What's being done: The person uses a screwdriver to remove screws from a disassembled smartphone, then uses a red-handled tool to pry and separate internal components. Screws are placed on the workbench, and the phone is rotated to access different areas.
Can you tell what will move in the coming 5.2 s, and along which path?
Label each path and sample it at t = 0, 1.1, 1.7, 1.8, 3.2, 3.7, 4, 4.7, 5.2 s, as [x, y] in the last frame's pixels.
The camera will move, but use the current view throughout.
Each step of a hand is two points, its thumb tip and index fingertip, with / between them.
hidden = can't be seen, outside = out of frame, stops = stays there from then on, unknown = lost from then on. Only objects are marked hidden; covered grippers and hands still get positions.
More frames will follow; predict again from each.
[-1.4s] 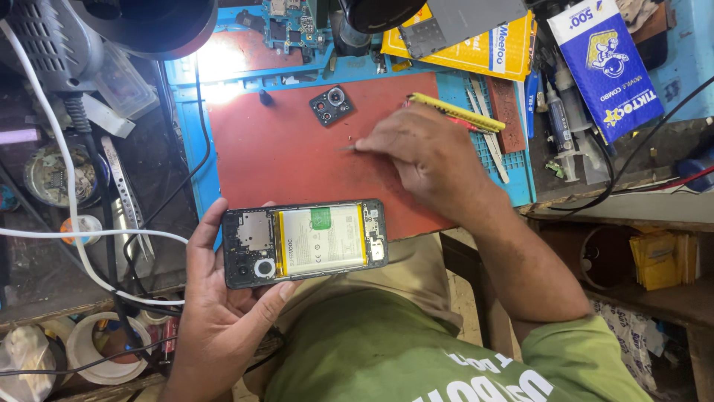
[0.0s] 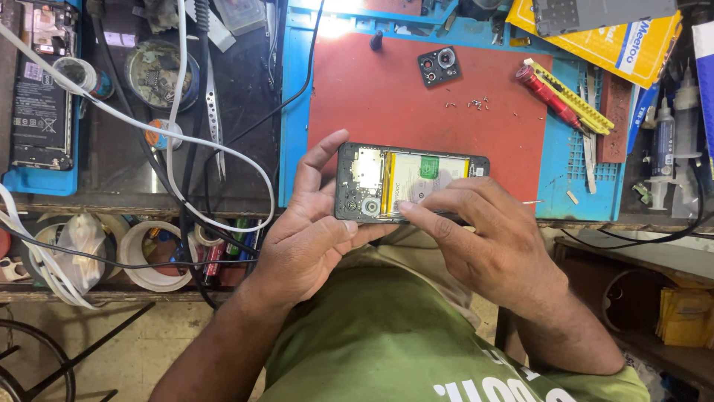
opened black smartphone: [411, 184] [405, 188] [403, 187] [401, 185] [398, 190] [389, 189] [388, 188] [400, 131] [403, 129]
metal tweezers: [452, 209] [487, 123] [450, 187] [448, 185] [531, 117] [575, 136] [615, 138] stops
left hand: [348, 227]/[340, 133] [345, 222]/[336, 135] [351, 218]/[339, 136] [352, 218]/[340, 136] [341, 221]/[326, 135] [334, 226]/[317, 138] [335, 225]/[318, 135] [381, 116]/[347, 73] [395, 115]/[361, 61]
right hand: [439, 228]/[405, 205] [493, 142]/[490, 124] [437, 210]/[405, 184] [436, 209]/[403, 183] [512, 119]/[518, 100] [542, 133]/[552, 123] [473, 197]/[491, 167] [484, 198]/[479, 167] [485, 193]/[470, 167]

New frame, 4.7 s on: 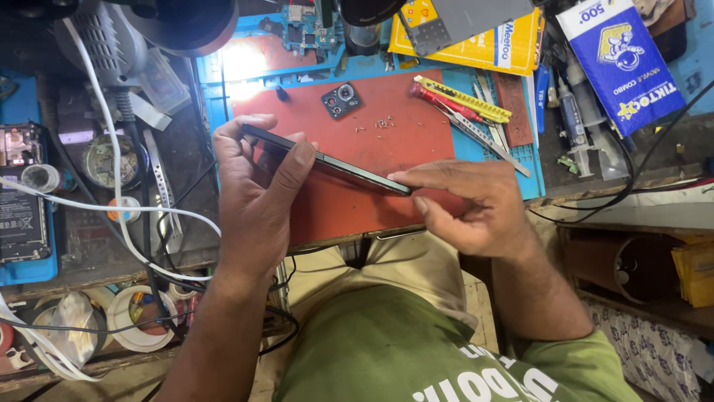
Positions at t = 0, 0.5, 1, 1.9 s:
opened black smartphone: [326, 161] [329, 158] [335, 160] [347, 169]
left hand: [305, 152]/[270, 124] [315, 149]/[276, 112] [323, 154]/[282, 121] [351, 173]/[294, 130]
right hand: [419, 202]/[404, 176] [424, 197]/[401, 177] [433, 211]/[405, 184] [437, 215]/[421, 198]

